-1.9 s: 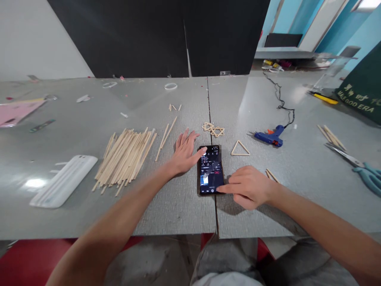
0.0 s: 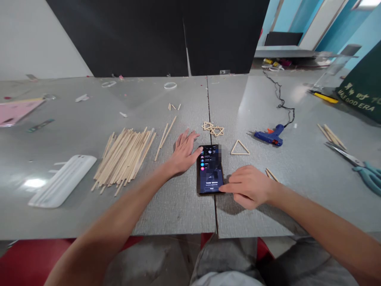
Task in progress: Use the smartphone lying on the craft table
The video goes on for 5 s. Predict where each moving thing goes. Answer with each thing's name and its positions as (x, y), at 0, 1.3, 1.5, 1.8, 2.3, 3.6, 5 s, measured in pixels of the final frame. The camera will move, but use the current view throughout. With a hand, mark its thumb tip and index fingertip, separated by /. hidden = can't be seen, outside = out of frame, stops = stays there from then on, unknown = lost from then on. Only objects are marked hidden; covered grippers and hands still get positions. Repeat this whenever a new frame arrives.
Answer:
left hand: (201, 148)/(200, 138) (202, 149)/(200, 138) (203, 149)/(200, 138) (204, 150)/(200, 138) (204, 149)/(201, 138) (182, 153)/(175, 165) (184, 160)/(188, 170)
right hand: (232, 192)/(222, 193) (231, 191)/(218, 192) (231, 191)/(215, 189) (231, 184)/(214, 179) (229, 165)/(226, 141) (232, 182)/(220, 184) (230, 187)/(215, 189)

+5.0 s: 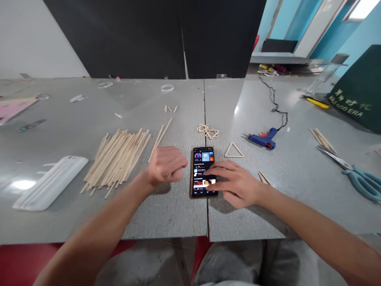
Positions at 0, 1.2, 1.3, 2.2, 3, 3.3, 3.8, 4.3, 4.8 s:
left hand: (177, 162)/(180, 172) (177, 162)/(181, 172) (177, 162)/(182, 172) (178, 164)/(182, 172) (182, 161)/(184, 167) (183, 163)/(183, 169) (185, 163)/(185, 170) (186, 160)/(187, 168) (185, 160)/(186, 168)
right hand: (222, 190)/(208, 191) (224, 189)/(212, 190) (224, 190)/(211, 192) (224, 192)/(209, 192) (224, 190)/(211, 191) (226, 173)/(214, 163) (224, 173)/(210, 167) (223, 176)/(212, 159) (222, 178)/(211, 159)

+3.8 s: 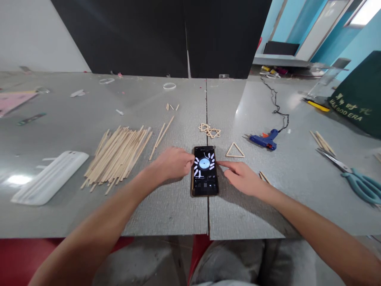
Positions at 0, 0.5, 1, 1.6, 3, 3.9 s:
right hand: (224, 172)/(211, 166) (223, 175)/(213, 159) (223, 177)/(212, 158) (224, 176)/(212, 159) (212, 178)/(210, 163) (210, 182)/(210, 164)

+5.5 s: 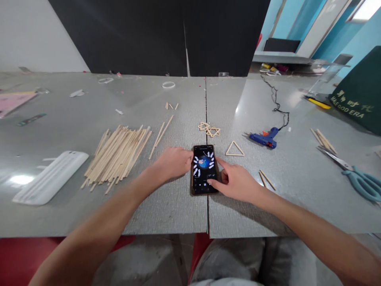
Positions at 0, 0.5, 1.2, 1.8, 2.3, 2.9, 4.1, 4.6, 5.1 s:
left hand: (187, 158)/(187, 165) (187, 158)/(187, 165) (183, 159)/(184, 167) (184, 159)/(183, 170) (184, 161)/(183, 171) (183, 162)/(180, 170) (186, 162)/(183, 170) stops
right hand: (209, 181)/(210, 159) (210, 183)/(210, 162) (210, 188)/(208, 175) (206, 185)/(208, 171) (215, 178)/(210, 174) (215, 179)/(209, 174) (209, 184)/(210, 169) stops

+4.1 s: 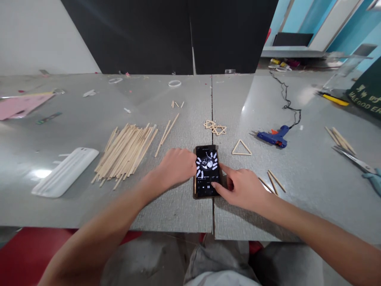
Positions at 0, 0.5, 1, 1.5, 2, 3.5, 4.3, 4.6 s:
right hand: (214, 183)/(215, 168) (214, 183)/(215, 167) (214, 183)/(215, 167) (216, 182)/(216, 167) (219, 173)/(218, 166) (221, 172)/(217, 168) (219, 179)/(213, 176) (215, 184)/(208, 175)

